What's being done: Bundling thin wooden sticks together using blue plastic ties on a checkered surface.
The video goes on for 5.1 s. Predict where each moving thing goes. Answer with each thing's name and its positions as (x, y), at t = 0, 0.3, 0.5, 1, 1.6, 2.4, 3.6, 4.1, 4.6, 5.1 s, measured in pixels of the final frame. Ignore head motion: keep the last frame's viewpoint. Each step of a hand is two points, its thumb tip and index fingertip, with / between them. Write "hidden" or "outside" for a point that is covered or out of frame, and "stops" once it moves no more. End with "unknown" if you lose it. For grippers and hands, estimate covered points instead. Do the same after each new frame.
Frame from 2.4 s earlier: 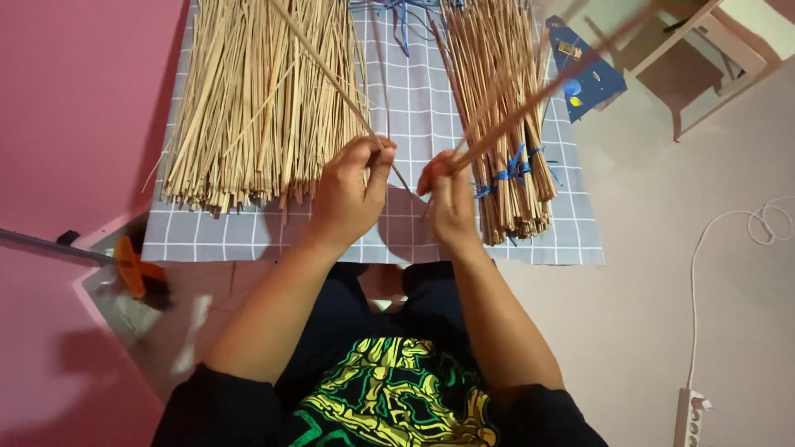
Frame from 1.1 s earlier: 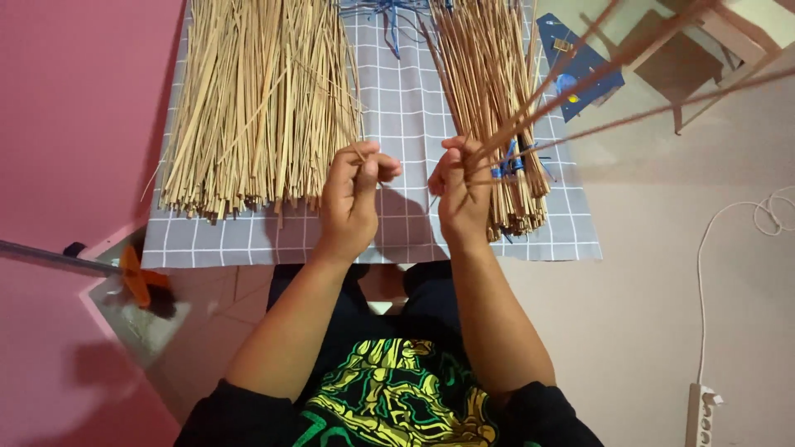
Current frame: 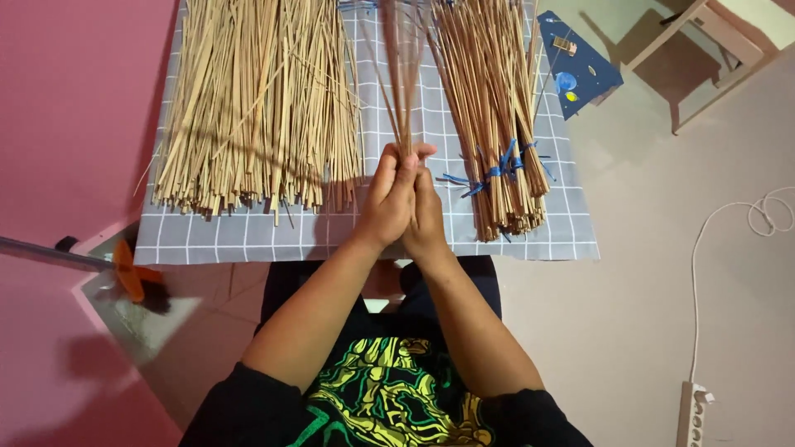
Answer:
bunch of thin wooden sticks: (404, 87) (380, 85) (392, 87) (427, 85) (493, 96) (476, 102) (484, 114) (239, 121) (214, 121) (251, 100)
small handful of thin wooden sticks: hidden hidden hidden hidden hidden hidden hidden hidden (314, 127) (362, 111)
left hand: (410, 157)/(424, 151) (407, 142)/(418, 143) (407, 145)/(412, 153) (423, 171)/(422, 183) (450, 177)/(443, 149) (443, 205)/(424, 146) (430, 202)/(428, 194) (284, 180)/(284, 217) (266, 178)/(260, 218) (298, 156)/(287, 191)
right hand: (393, 183)/(390, 167) (401, 177)/(408, 154) (397, 184)/(389, 163) (405, 172)/(402, 132) (494, 74)/(475, 69) (470, 91)/(460, 79) (432, 128)/(422, 156) (308, 150)/(334, 162) (320, 142)/(333, 162) (378, 159)/(390, 176)

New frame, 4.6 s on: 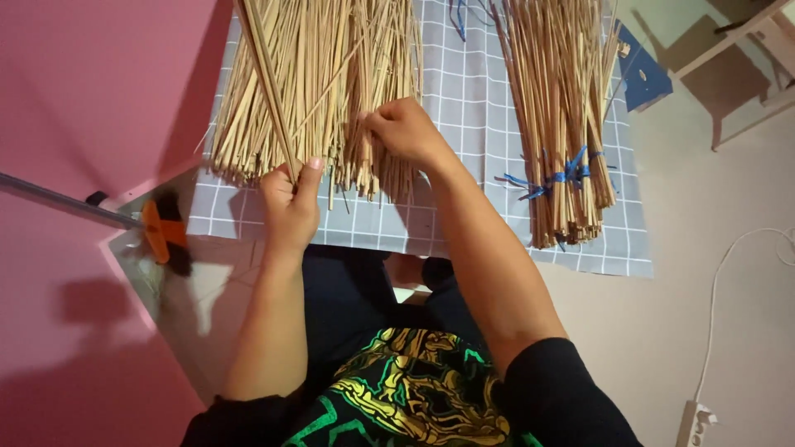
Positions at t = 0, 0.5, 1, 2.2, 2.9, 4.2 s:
bunch of thin wooden sticks: (271, 89) (317, 72) (394, 24) (493, 85) (520, 87) (551, 117)
small handful of thin wooden sticks: (365, 106) (428, 98) (461, 102) hidden hidden hidden
left hand: (316, 158)/(306, 200) (357, 139)/(341, 175) (406, 77)/(385, 90) (498, 168)/(463, 177) (488, 172)/(476, 180) (473, 216)/(484, 152)
right hand: (368, 122)/(379, 145) (435, 151)/(445, 171) (465, 159)/(472, 178) (470, 174)/(464, 177) (461, 194)/(462, 203) (480, 157)/(473, 184)

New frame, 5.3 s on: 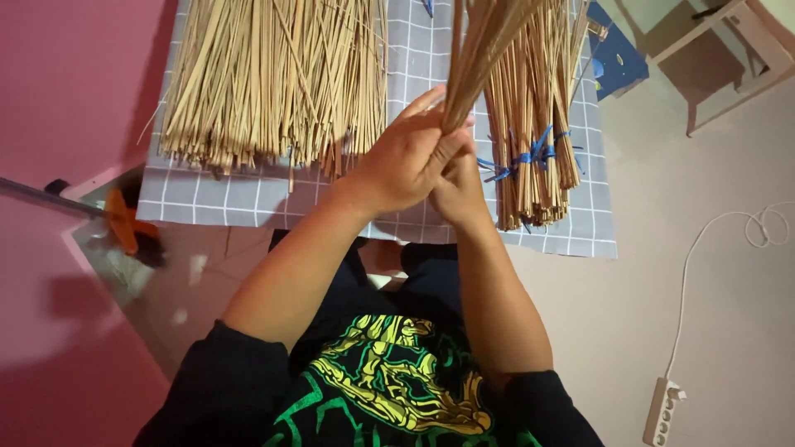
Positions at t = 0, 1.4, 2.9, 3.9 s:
bunch of thin wooden sticks: (472, 68) (285, 73) (427, 50) (401, 85)
left hand: (469, 137)/(470, 148) (343, 136)/(330, 172) (462, 135)/(423, 148) (425, 122)/(426, 131)
right hand: (411, 158)/(409, 138) (376, 128)/(375, 111) (455, 138)/(444, 127) (450, 139)/(438, 129)

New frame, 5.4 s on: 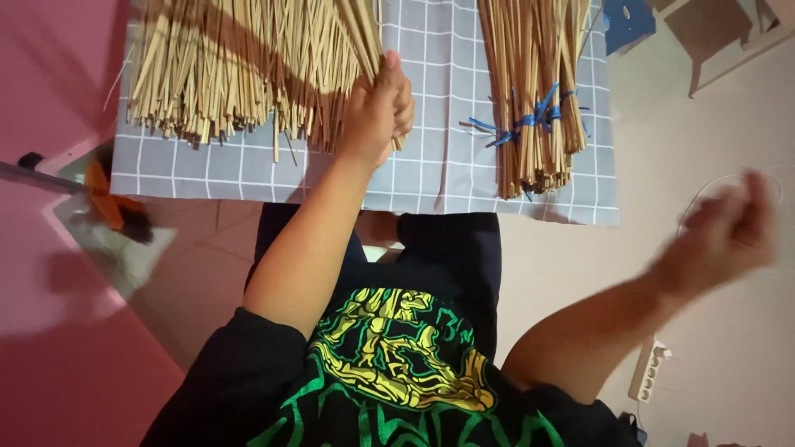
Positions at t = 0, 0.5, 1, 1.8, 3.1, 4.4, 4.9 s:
bunch of thin wooden sticks: (366, 50) (384, 38) (443, 36) (495, 47) (237, 33) (388, 18) (397, 38)
left hand: (386, 61)/(384, 109) (403, 78)/(431, 98) (446, 115)/(440, 137) (453, 147)/(448, 152) (282, 88)/(288, 130) (398, 139)/(373, 148) (383, 153)/(382, 179)
right hand: (724, 189)/(728, 170) (688, 56)/(675, 59) unknown

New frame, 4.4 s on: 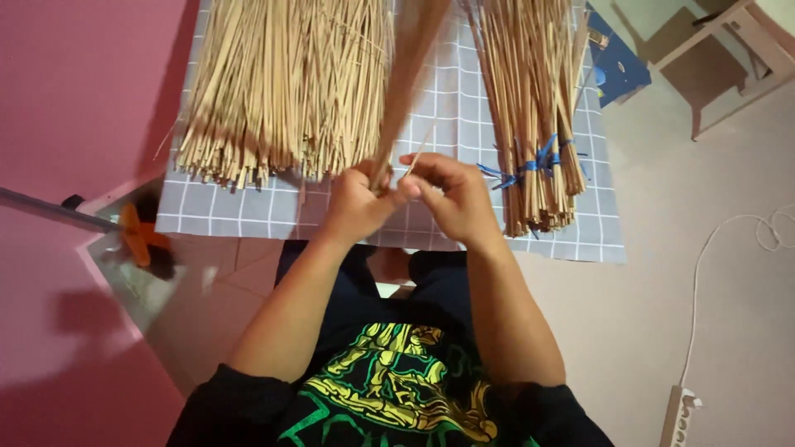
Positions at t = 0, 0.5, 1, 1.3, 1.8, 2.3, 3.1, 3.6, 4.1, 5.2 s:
bunch of thin wooden sticks: (404, 87) (412, 104) (209, 111) (236, 110) (239, 106) (217, 99) (203, 87) (198, 85) (215, 61) (382, 79)
few thin wooden sticks: hidden hidden hidden hidden (349, 66) (407, 46) (464, 75) (546, 61) (521, 106) hidden
left hand: (410, 187)/(387, 194) (397, 199)/(394, 223) (310, 172)/(319, 194) (317, 172)/(321, 202) (320, 173)/(321, 203) (315, 170)/(316, 204) (310, 167)/(313, 208) (308, 170)/(310, 202) (293, 137)/(294, 171) (388, 160)/(386, 152)
right hand: (409, 179)/(405, 166) (385, 191)/(394, 193) (334, 113)/(338, 115) (318, 107)/(338, 115) (357, 90)/(356, 86) (436, 74)/(425, 79) (519, 146)/(509, 137) (598, 115)/(590, 103) (606, 231)/(603, 218) (794, 53)/outside

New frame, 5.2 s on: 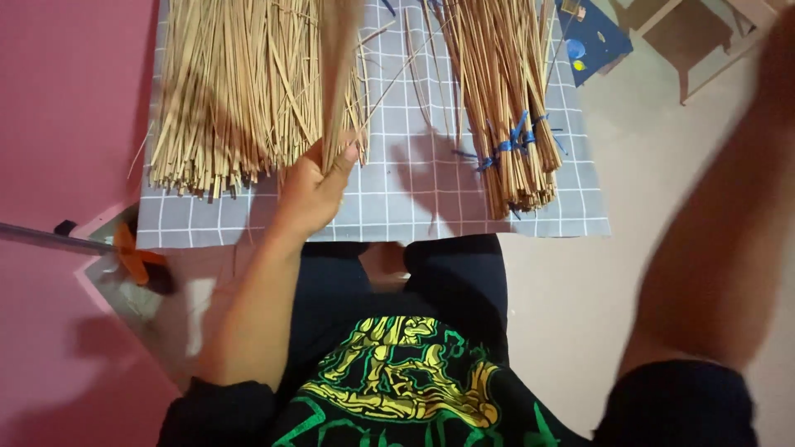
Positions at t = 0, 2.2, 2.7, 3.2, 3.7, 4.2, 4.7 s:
bunch of thin wooden sticks: (338, 75) (355, 43) (454, 63) (413, 62) (468, 83) (473, 84) (426, 83)
left hand: (355, 155)/(354, 148) (369, 106)/(339, 91) (381, 144)/(373, 142) (430, 127)/(417, 143) (431, 163)/(429, 129) (421, 198)/(418, 143) (416, 163)/(417, 106)
right hand: outside/(774, 1) (712, 18)/outside unknown

